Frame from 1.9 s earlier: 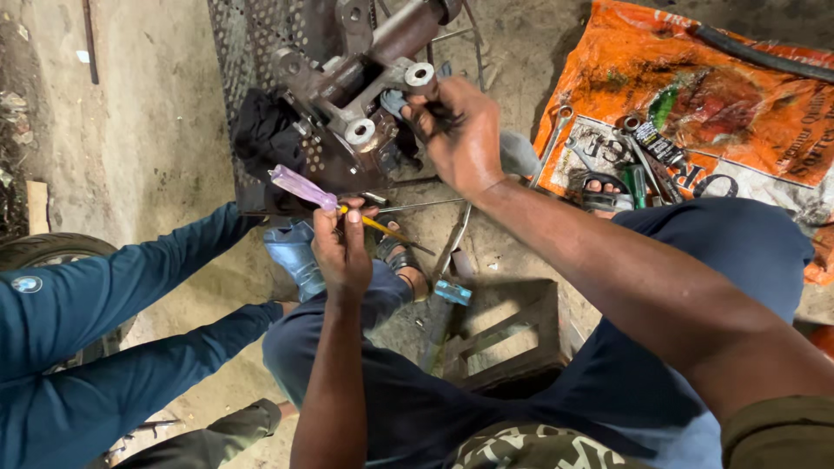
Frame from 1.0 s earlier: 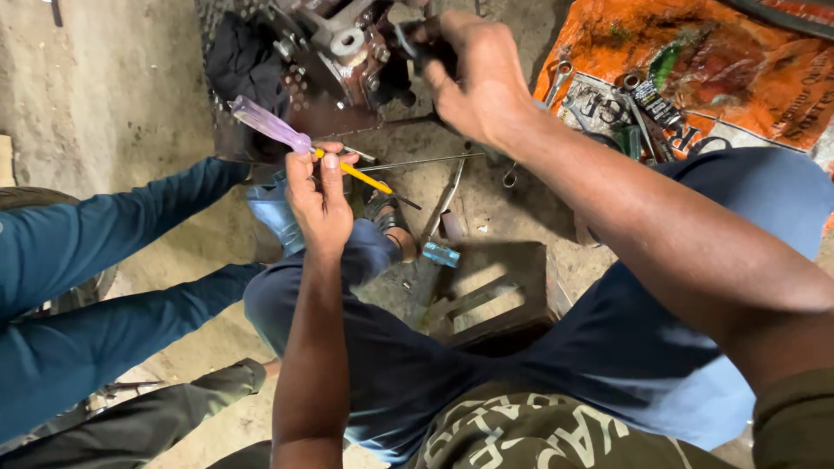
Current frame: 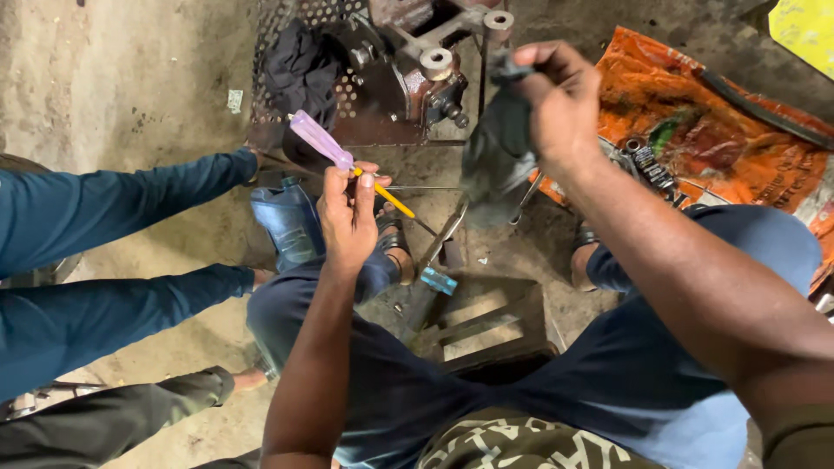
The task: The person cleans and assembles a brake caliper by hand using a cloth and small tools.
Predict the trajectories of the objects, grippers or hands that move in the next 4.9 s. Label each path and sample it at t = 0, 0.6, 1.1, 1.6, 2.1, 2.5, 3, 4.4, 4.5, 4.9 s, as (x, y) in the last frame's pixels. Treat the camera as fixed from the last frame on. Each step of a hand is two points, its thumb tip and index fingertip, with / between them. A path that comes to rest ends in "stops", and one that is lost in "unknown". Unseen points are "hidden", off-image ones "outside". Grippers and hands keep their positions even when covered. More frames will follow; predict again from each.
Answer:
purple-handled screwdriver with yellow shaft: (357, 172) (359, 170) (360, 171) (357, 170) (363, 172) (361, 174) (387, 162) (386, 138) stops
grey-blue cloth: (498, 150) (494, 168) (483, 167) (490, 159) (473, 167) (479, 165) (479, 174) (479, 154) stops
left hand: (366, 176)/(366, 172) (369, 176)/(363, 175) (371, 176)/(367, 176) (367, 177)/(367, 175) (372, 178)/(366, 177) (370, 181)/(364, 181) (394, 174)/(387, 165) (419, 105)/(416, 110) (416, 108)/(415, 112) (411, 116)/(410, 115)
right hand: (522, 80)/(515, 62) (440, 74)/(454, 72) (459, 62)/(466, 74) (494, 78)/(492, 74) (450, 101)/(455, 101) (463, 88)/(467, 87) (449, 107)/(450, 96) (467, 77)/(463, 69) (469, 77)/(462, 69) (463, 82)/(464, 76)

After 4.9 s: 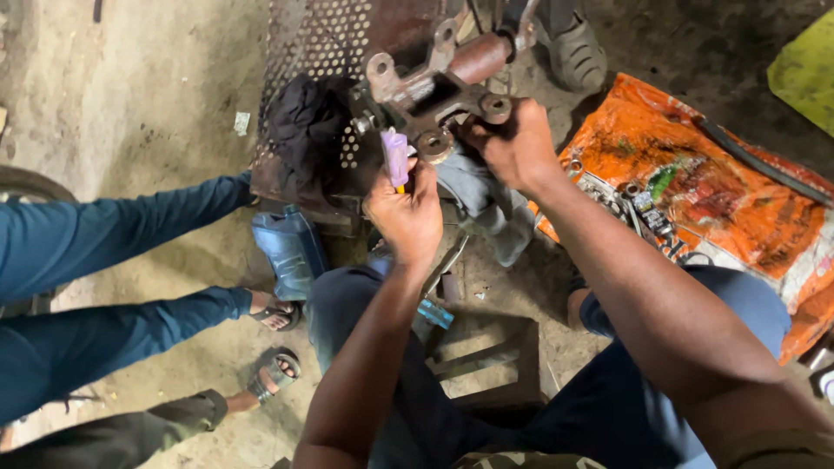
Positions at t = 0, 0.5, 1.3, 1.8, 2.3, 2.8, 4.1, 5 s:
purple-handled screwdriver with yellow shaft: (400, 186) (407, 190) (382, 218) (374, 224) (368, 224) (370, 219) stops
grey-blue cloth: (485, 199) (481, 200) (468, 202) (464, 210) (497, 199) (489, 211) (481, 217) (526, 180)
left hand: (421, 165)/(420, 163) (429, 164)/(424, 177) (418, 194)/(412, 190) (408, 202)/(402, 199) stops
right hand: (471, 133)/(473, 127) (480, 139)/(479, 131) (457, 169)/(456, 145) (460, 188)/(437, 153) (507, 141)/(504, 130) (463, 149)/(467, 135) (455, 136)/(455, 138) (463, 145)/(445, 115)

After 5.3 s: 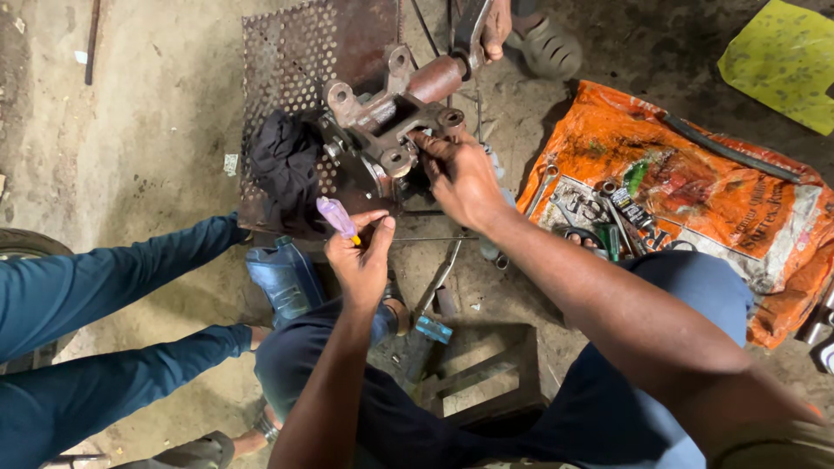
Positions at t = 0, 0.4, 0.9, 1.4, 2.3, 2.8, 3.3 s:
purple-handled screwdriver with yellow shaft: (354, 237) (354, 239) (355, 238) (345, 237) (338, 238) (450, 248) hidden
grey-blue cloth: (495, 189) (500, 202) (477, 227) (478, 235) (473, 238) (576, 100) (621, 108)
left hand: (389, 222)/(383, 216) (389, 223)/(385, 218) (390, 223)/(386, 217) (379, 220)/(373, 214) (374, 226)/(366, 221) (464, 251)/(469, 244) (530, 263)/(528, 253)
right hand: (435, 166)/(416, 139) (426, 140)/(435, 133) (426, 142)/(431, 137) (435, 151)/(428, 151) (449, 171)/(450, 162) (636, 22)/(633, 4) (693, 18)/(674, 0)

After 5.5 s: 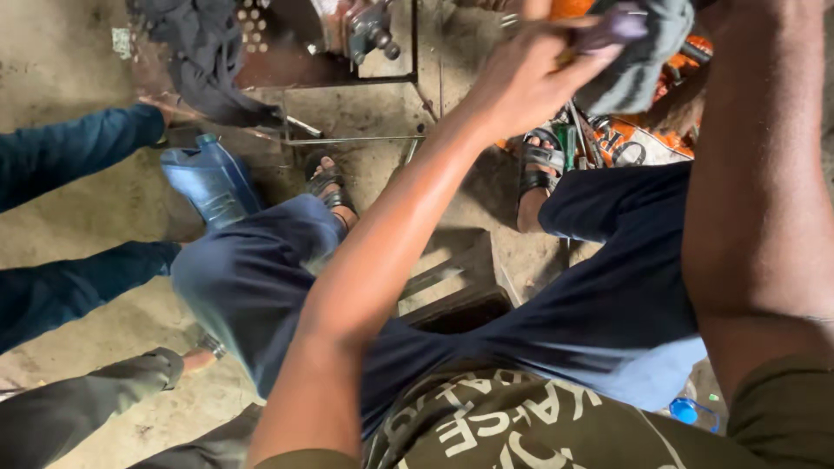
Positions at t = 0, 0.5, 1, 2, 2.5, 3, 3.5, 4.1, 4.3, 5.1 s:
purple-handled screwdriver with yellow shaft: (602, 31) hidden hidden hidden (642, 139) stops
grey-blue cloth: (636, 59) (524, 110) (429, 153) (306, 145) (281, 122) (258, 173) (358, 202) (391, 219) (386, 223) (364, 195)
black cloth: (198, 50) (198, 50) (198, 50) (198, 50) (198, 50) (198, 50) (198, 50) (100, 4) (59, 32) (67, 76)
silver open-ended wrench: hidden hidden hidden hidden hidden hidden hidden (184, 17) (184, 17) (201, 78)
right hand: outside (697, 67)/(693, 67) (635, 156)/(634, 156) (618, 209)/(621, 208) (607, 222)/(611, 221) (632, 134)/(649, 96) (450, 234)/(414, 226) (441, 229)/(440, 224) (443, 224)/(440, 220) (375, 192)/(363, 164)

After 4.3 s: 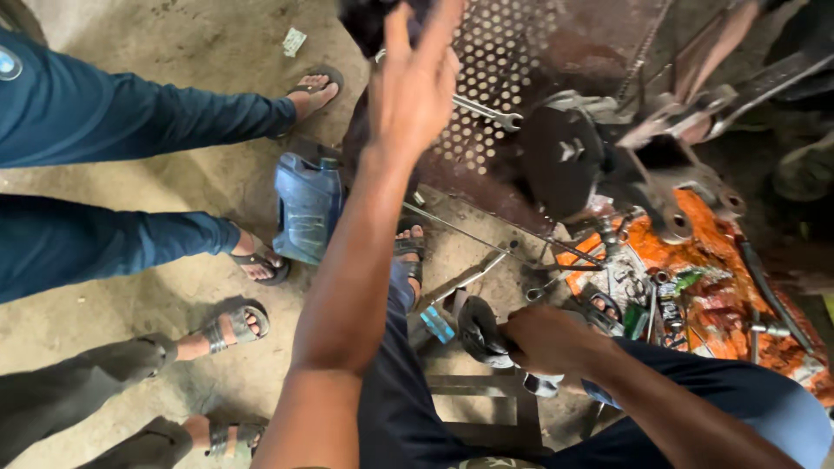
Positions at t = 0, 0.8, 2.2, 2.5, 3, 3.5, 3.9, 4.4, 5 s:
grey-blue cloth: (495, 339) (503, 310) (445, 136) stops
rusty brake caliper assembly: (623, 159) (623, 159) (623, 159) (605, 150) (616, 152) stops
black cloth: (371, 52) (383, 96) stops
silver open-ended wrench: (472, 107) (447, 149) (684, 223) (690, 213) (600, 245) (701, 230) (698, 225) (670, 230) (655, 220)
left hand: (444, 58)/(447, 14) (457, 140)/(454, 134) (574, 141)/(561, 64) (615, 151)/(574, 112) (622, 116)/(596, 108) (623, 118)/(598, 110) (631, 125)/(599, 116) (629, 122)/(600, 113) (628, 114)/(610, 105)
right hand: (517, 354)/(512, 346) (495, 304)/(494, 272) (700, 228)/(715, 230) (704, 225)/(718, 221) (591, 268)/(583, 275) (702, 236)/(713, 242) (714, 229)/(747, 215) (674, 234)/(693, 223) (643, 220)/(652, 220)

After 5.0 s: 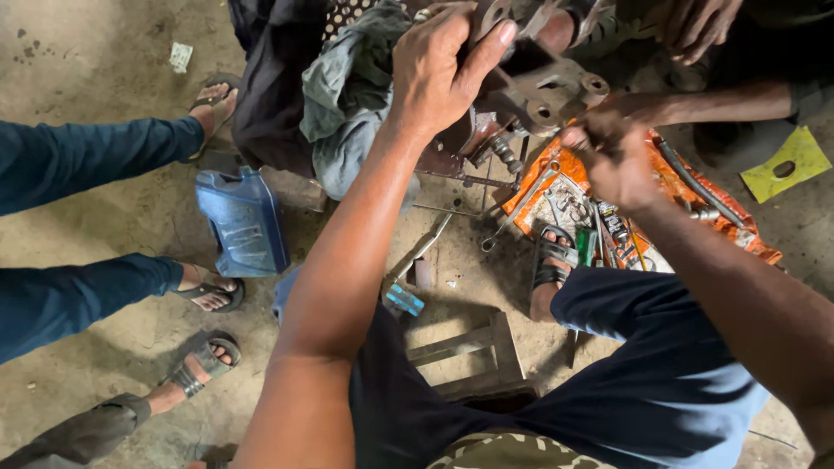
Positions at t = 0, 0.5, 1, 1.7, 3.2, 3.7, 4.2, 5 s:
rusty brake caliper assembly: (521, 76) (515, 75) (522, 74) (529, 80) (536, 88) (538, 92) (552, 90) (546, 89)
silver open-ended wrench: (573, 133) (538, 150) hidden hidden (577, 142) (570, 142) (557, 149) (572, 165)
left hand: (510, 30)/(493, 27) (505, 33)/(489, 30) (512, 34)/(492, 31) (508, 57)/(508, 28) (509, 70)/(512, 39) (510, 76)/(518, 45) (518, 67)/(526, 36) (520, 62)/(517, 48)
right hand: (565, 138)/(573, 135) (540, 154)/(537, 170) (598, 120)/(620, 108) (607, 124)/(655, 119) (576, 142)/(577, 141) (569, 148)/(590, 144) (583, 154)/(573, 146) (582, 172)/(579, 169)

